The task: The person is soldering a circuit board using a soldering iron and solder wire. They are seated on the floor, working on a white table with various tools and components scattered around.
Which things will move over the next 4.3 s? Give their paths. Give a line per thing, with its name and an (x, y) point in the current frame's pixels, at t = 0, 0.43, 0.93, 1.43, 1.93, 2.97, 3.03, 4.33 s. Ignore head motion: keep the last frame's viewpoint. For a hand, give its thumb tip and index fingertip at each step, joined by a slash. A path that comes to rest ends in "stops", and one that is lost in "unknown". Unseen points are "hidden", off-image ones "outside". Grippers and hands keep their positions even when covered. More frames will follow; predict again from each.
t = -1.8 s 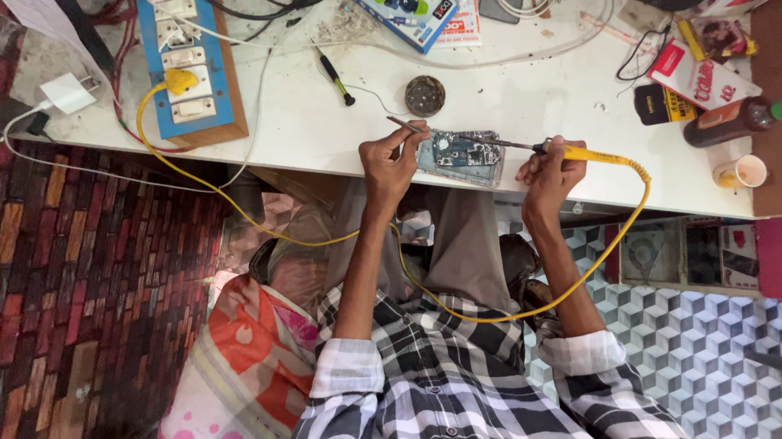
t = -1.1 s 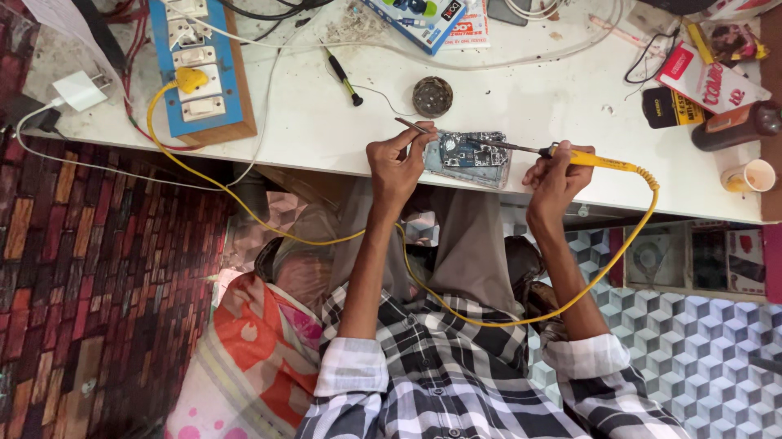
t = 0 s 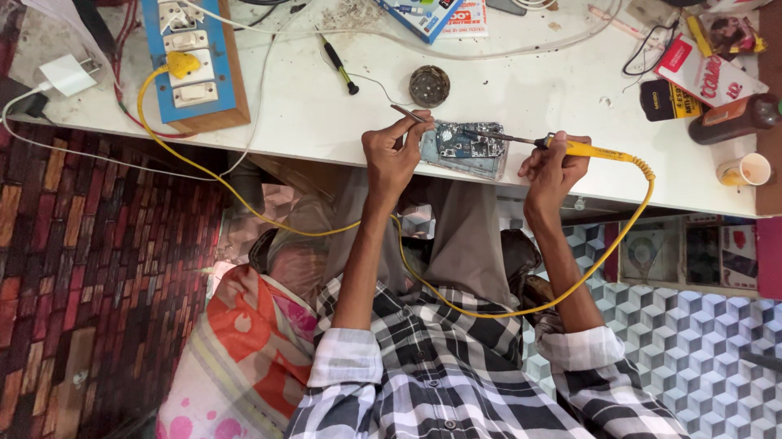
yellow soldering iron: (562, 146) (561, 147) (562, 148) (568, 153) (567, 156) (566, 161) (566, 159) (580, 164)
metal tweezers: (413, 116) (415, 116) (409, 122) (448, 133) (466, 124) (464, 107) (465, 102) (379, 95)
blue phone circuit board: (469, 140) (470, 140) (445, 136) (460, 146) (472, 146) stops
left hand: (424, 121)/(427, 110) (424, 122)/(428, 112) (409, 122)/(408, 106) (440, 127)/(443, 113) (453, 124)/(450, 109) (435, 74)/(435, 78) (432, 70)/(430, 72) (463, 180)/(444, 110)
right hand: (563, 134)/(558, 145) (563, 134)/(560, 146) (566, 134)/(560, 146) (570, 137)/(566, 151) (567, 143)/(565, 155) (568, 147)/(565, 161) (568, 147)/(565, 161) (585, 151)/(579, 161)

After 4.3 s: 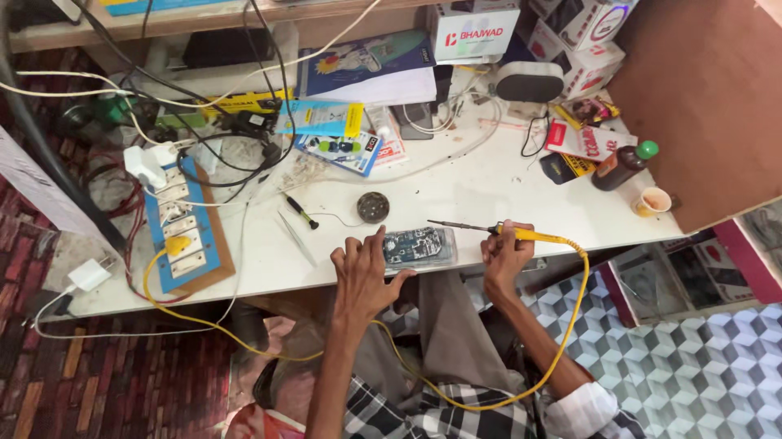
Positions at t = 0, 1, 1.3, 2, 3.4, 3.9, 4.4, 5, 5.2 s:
yellow soldering iron: (511, 233) (505, 232) (504, 234) (496, 231) (508, 283) (516, 282) (497, 279) (503, 287) (511, 285)
thin solder wire: (341, 219) hidden hidden (352, 249) (414, 339) (418, 340) (404, 312) (430, 311) (424, 317)
left hand: (416, 273)/(381, 226) (342, 237)/(352, 230) (328, 218)/(326, 221) (341, 253)/(342, 253) (390, 351)/(395, 344) (377, 311)/(372, 323) (384, 305)/(379, 321) (400, 316)/(399, 319) (384, 320)/(383, 322)
right hand: (510, 222)/(510, 231) (503, 221)/(504, 230) (503, 224)/(503, 232) (494, 222)/(494, 231) (492, 276)/(496, 276) (495, 273)/(505, 277) (474, 307)/(474, 282) (479, 289)/(487, 286) (493, 293)/(496, 289)

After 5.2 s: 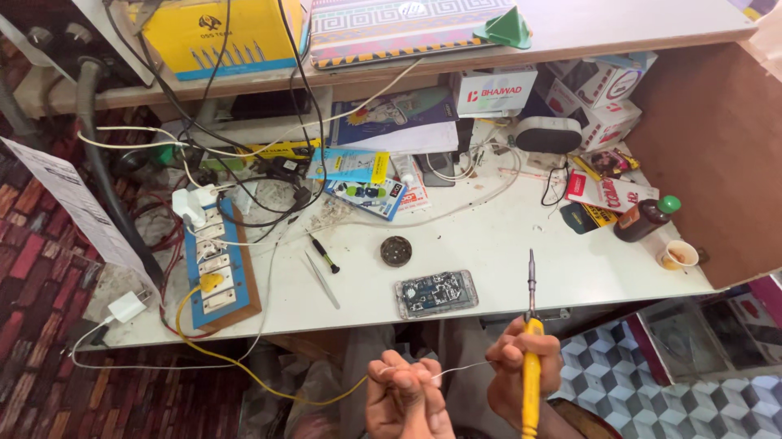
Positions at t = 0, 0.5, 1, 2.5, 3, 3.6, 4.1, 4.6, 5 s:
yellow soldering iron: (533, 341) (530, 344) (504, 356) (501, 373) (497, 375) (497, 390) (512, 365) (532, 314) (538, 295)
thin solder wire: (445, 372) (438, 364) (417, 397) (361, 368) (384, 381) (379, 363) (342, 363) (366, 319) (376, 293)
left hand: (403, 374)/(402, 376) (413, 379)/(404, 341) (464, 376)/(462, 372) (396, 372)/(398, 362) (418, 365)/(426, 369) (418, 359)/(431, 353) (392, 348)/(399, 340) (390, 305)/(390, 302) (404, 286)/(408, 287)
right hand: (514, 349)/(518, 345) (501, 342)/(511, 343) (464, 360)/(479, 356) (453, 362)/(483, 378) (454, 364)/(483, 382) (451, 368)/(485, 396) (462, 355)/(487, 371) (530, 348)/(515, 318) (554, 311)/(554, 277)

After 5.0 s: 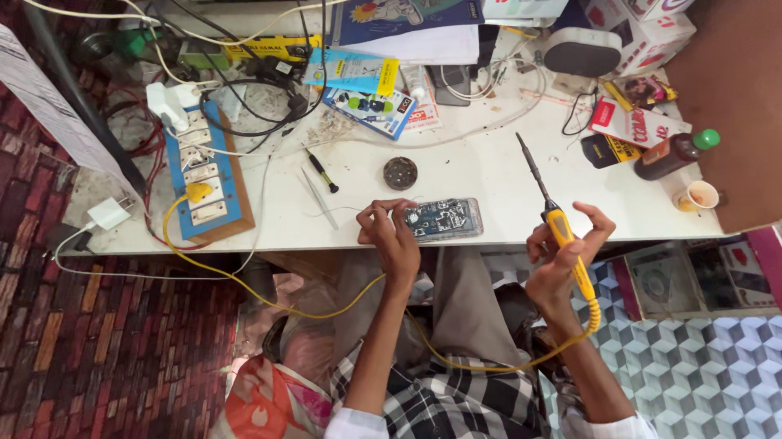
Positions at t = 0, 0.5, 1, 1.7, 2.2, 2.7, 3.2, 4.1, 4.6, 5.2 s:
yellow soldering iron: (558, 224) (556, 231) (553, 222) (518, 210) (517, 209) (517, 208) (528, 206) (517, 210) stops
thin solder wire: (374, 209) (400, 192) (360, 232) (340, 229) (355, 225) (365, 231) (365, 239) (365, 227) stops
left hand: (405, 204)/(409, 205) (410, 189)/(406, 187) (397, 225)/(398, 222) (384, 220)/(385, 215) (369, 211)/(372, 213) (383, 214)/(383, 211) (405, 214)/(404, 212) stops
right hand: (578, 243)/(576, 206) (555, 241)/(553, 219) (562, 211)/(547, 216) (527, 202)/(511, 210) (526, 200)/(511, 209) (529, 200)/(512, 207) (537, 195)/(522, 203) (527, 201)/(513, 208) stops

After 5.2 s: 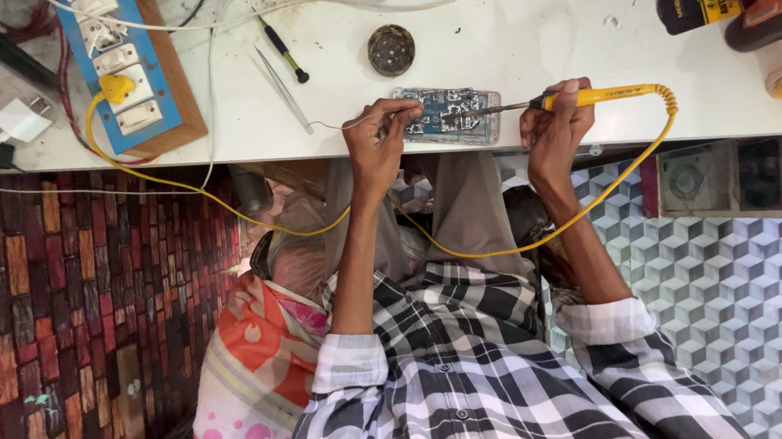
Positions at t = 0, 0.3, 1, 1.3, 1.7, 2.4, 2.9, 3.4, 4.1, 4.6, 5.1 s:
yellow soldering iron: (560, 100) (560, 100) (578, 93) (572, 97) (581, 100) (575, 101) (569, 98) (565, 100) (561, 99) (570, 93) (575, 91)
thin solder wire: (359, 121) (368, 121) (363, 119) (372, 119) (384, 125) (395, 139) (391, 132) (397, 132) (399, 131) (392, 146) (402, 149)
left hand: (412, 105)/(414, 98) (417, 109)/(417, 103) (419, 110)/(419, 102) (418, 109)/(418, 100) (417, 111)/(418, 107) (414, 118)/(420, 114) (411, 118)/(417, 113) (408, 116)/(419, 112) (419, 110)/(424, 107) (428, 108)/(425, 106) (427, 110)/(426, 107)
right hand: (577, 84)/(554, 95) (576, 83)/(556, 98) (601, 85)/(573, 84) (594, 83)/(562, 90) (605, 80)/(580, 98) (587, 80)/(569, 98) (581, 80)/(561, 95) (575, 81)/(559, 97) (570, 83)/(557, 98) (583, 75)/(567, 90) (593, 73)/(573, 90)

